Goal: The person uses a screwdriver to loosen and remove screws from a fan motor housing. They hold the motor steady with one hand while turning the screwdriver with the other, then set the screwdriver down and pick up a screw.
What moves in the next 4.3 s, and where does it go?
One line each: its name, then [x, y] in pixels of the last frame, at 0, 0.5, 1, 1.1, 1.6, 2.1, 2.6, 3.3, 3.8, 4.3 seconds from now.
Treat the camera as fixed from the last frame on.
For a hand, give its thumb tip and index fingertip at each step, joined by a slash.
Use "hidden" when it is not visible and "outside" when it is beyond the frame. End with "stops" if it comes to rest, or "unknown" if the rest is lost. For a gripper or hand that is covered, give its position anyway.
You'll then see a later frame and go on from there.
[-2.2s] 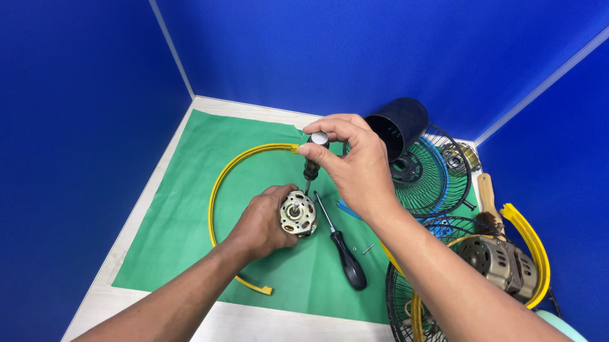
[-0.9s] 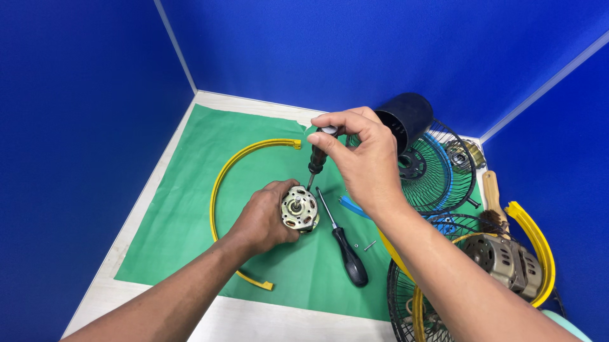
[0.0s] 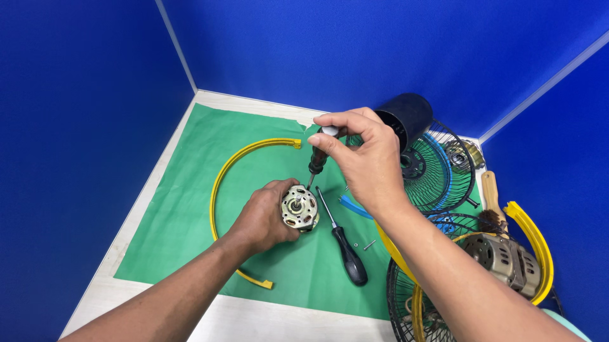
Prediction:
right hand: [319, 136]/[318, 117] [319, 132]/[315, 110] [319, 137]/[319, 113] [319, 138]/[314, 115] [319, 138]/[317, 117] [309, 141]/[307, 113] [311, 141]/[308, 118] [312, 144]/[312, 121] [321, 138]/[319, 116] [319, 141]/[320, 120]

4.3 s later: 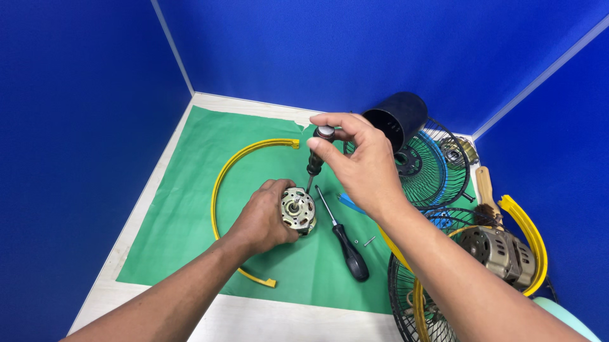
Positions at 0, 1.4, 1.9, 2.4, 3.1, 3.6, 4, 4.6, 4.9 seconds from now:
black and red screwdriver with silver cap: [316, 161] [325, 167] [324, 174] [320, 177] [344, 154] [328, 160] [327, 162] [316, 170] [315, 165]
left hand: [295, 235]/[293, 186] [308, 236]/[286, 169] [300, 233]/[288, 184] [301, 231]/[288, 186] [298, 234]/[291, 187] [296, 239]/[296, 190] stops
right hand: [316, 141]/[316, 120] [322, 149]/[322, 130] [324, 157]/[323, 136] [321, 162]/[319, 139] [348, 136]/[357, 112] [332, 145]/[339, 120] [329, 147]/[335, 122] [310, 161]/[312, 135] [316, 154]/[313, 129]

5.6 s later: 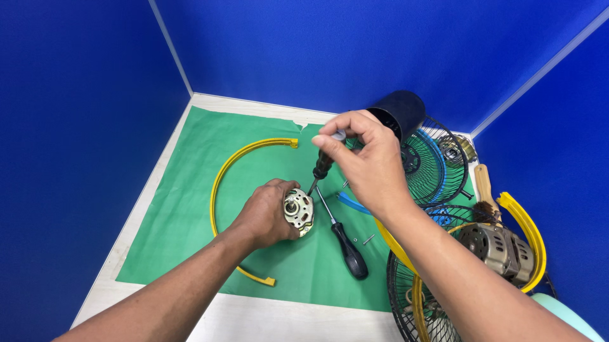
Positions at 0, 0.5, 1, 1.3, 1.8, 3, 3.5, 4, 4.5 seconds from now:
black and red screwdriver with silver cap: [324, 163] [314, 160] [320, 164] [317, 163] [315, 160] [324, 170] [335, 154] [328, 153] [327, 154]
right hand: [321, 140]/[322, 129] [318, 139]/[312, 127] [317, 142]/[319, 129] [315, 143]/[316, 126] [317, 139]/[313, 122] [323, 151]/[319, 125] [337, 139]/[348, 106] [330, 140]/[344, 108] [328, 143]/[338, 112]

